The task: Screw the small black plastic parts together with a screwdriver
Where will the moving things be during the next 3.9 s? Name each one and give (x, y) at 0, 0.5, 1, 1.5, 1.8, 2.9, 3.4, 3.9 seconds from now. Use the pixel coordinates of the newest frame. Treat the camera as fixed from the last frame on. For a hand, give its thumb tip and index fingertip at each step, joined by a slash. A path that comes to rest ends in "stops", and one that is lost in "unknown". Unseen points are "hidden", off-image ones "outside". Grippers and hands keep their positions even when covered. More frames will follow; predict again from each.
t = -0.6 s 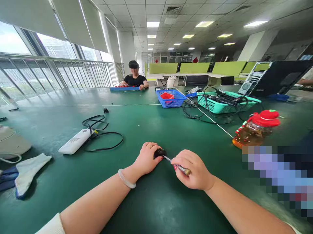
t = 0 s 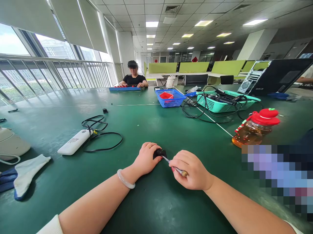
clear-handled screwdriver: (175, 166) (174, 168) (174, 168) (178, 159) (180, 150) (179, 147) stops
right hand: (175, 166)/(171, 169) (174, 169)/(170, 172) (174, 168)/(171, 171) (178, 160)/(175, 162) (180, 146)/(179, 150) (181, 141)/(180, 144) stops

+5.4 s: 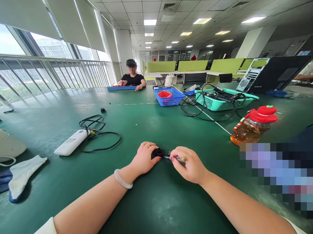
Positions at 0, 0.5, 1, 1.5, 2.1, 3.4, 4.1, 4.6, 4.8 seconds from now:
clear-handled screwdriver: (175, 158) (172, 160) (173, 155) (173, 154) (194, 149) (189, 147) (184, 150) stops
black plastic housing block: (158, 153) (158, 153) (157, 154) (159, 153) (159, 153) (160, 156) (159, 159) (135, 169) (105, 169)
black square plastic frame: hidden hidden hidden hidden (155, 145) hidden hidden hidden (105, 155)
left hand: (160, 158)/(159, 150) (160, 159)/(159, 150) (160, 159)/(159, 151) (161, 156)/(162, 147) (152, 146)/(155, 139) (164, 160)/(166, 152) (164, 161)/(163, 157) (138, 171)/(139, 168) (107, 172)/(109, 167)
right hand: (174, 158)/(172, 162) (168, 159)/(167, 163) (172, 155)/(170, 158) (170, 153)/(168, 156) (195, 141)/(193, 150) (189, 141)/(186, 147) (185, 143)/(184, 151) (183, 144)/(182, 152) (182, 144)/(181, 152)

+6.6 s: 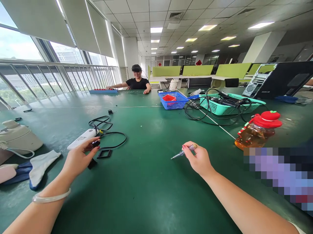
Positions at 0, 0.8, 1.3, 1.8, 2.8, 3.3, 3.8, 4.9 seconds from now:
clear-handled screwdriver: (184, 152) (184, 152) (185, 152) (243, 124) (189, 147) stops
small round black insert: (96, 143) (99, 148) (103, 149) (82, 144) (87, 154) (88, 155) hidden (94, 157)
left hand: (99, 147)/(98, 139) (102, 150)/(102, 144) (103, 150)/(107, 146) (83, 146)/(85, 140) (88, 154)/(89, 152) (89, 156)/(91, 152) (92, 149)/(86, 157) (94, 154)/(94, 154)
right hand: (184, 146)/(184, 153) (184, 146)/(184, 152) (185, 144)/(184, 149) (224, 134)/(220, 127) (191, 141)/(187, 147) stops

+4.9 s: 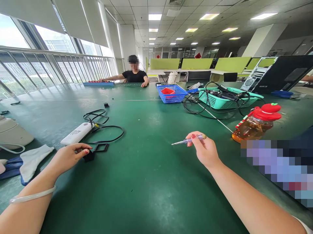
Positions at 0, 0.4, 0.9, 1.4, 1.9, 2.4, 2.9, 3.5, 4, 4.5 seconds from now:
clear-handled screwdriver: (189, 140) (189, 140) (189, 140) (189, 140) (190, 140) (189, 140) (189, 140) (189, 141) (189, 141) (170, 154)
black plastic housing block: (89, 157) (88, 157) (91, 155) (89, 157) (87, 158) (89, 159) (88, 160) (83, 162) (81, 164) (139, 152)
black square plastic frame: (101, 148) (101, 148) (101, 148) (105, 148) (88, 152) (90, 158) (90, 160) (87, 162) (85, 164) (142, 153)
left hand: (89, 149)/(89, 149) (92, 152)/(87, 153) (102, 154)/(100, 148) (103, 151)/(102, 152) (86, 155)/(91, 146) (84, 160)/(96, 153) (84, 160)/(94, 154) (85, 162)/(93, 154) (79, 167)/(88, 156) (140, 155)/(145, 148)
right hand: (192, 134)/(186, 141) (192, 134)/(186, 141) (191, 134)/(186, 141) (192, 134)/(186, 141) (192, 135)/(186, 140) (191, 135)/(186, 141) (192, 135)/(186, 141) (191, 134)/(186, 141) (191, 135)/(186, 142) (170, 155)/(167, 155)

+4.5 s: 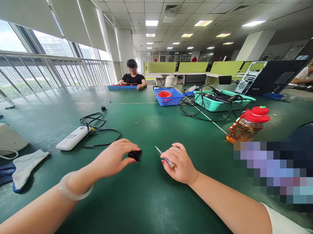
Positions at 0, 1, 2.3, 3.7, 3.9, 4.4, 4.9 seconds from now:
clear-handled screwdriver: (165, 157) (166, 163) (166, 162) (170, 156) (168, 158) (165, 162) (166, 160)
black plastic housing block: (135, 155) (154, 147) stops
black square plastic frame: (138, 156) (158, 149) stops
left hand: (135, 159)/(141, 151) (156, 152)/(157, 140) (156, 151)/(156, 145) stops
right hand: (165, 158)/(163, 158) (164, 162)/(160, 163) (164, 163)/(162, 165) (168, 155)/(166, 158) (166, 158)/(163, 160) (164, 163)/(162, 165) (164, 160)/(162, 163)

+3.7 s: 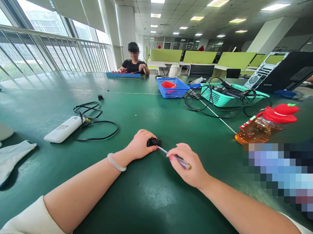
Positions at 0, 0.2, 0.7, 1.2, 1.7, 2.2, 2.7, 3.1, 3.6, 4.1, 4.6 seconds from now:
clear-handled screwdriver: (174, 157) (172, 159) (168, 163) (169, 161) (177, 151) (179, 152) (174, 157) (180, 149) (185, 146) (176, 143) (178, 145)
black square plastic frame: (159, 145) (159, 145) (159, 145) (159, 144) (160, 147) (160, 147) (161, 148) (160, 148) (154, 134) hidden hidden
small round black insert: (155, 140) (156, 141) (155, 140) (156, 139) (160, 136) stops
left hand: (158, 148)/(157, 141) (157, 148)/(157, 141) (157, 147)/(156, 141) (158, 148)/(157, 140) (159, 150)/(157, 142) (159, 151)/(158, 140) (160, 154)/(159, 141) (160, 153)/(161, 137) (157, 138)/(156, 130) (158, 142)/(160, 138) (151, 142)/(156, 130)
right hand: (172, 155)/(169, 159) (169, 159)/(165, 160) (166, 164)/(163, 166) (167, 161)/(164, 163) (174, 148)/(172, 153) (176, 149)/(174, 155) (171, 155)/(169, 161) (178, 147)/(176, 153) (183, 146)/(178, 148) (173, 146)/(170, 144) (176, 145)/(173, 146)

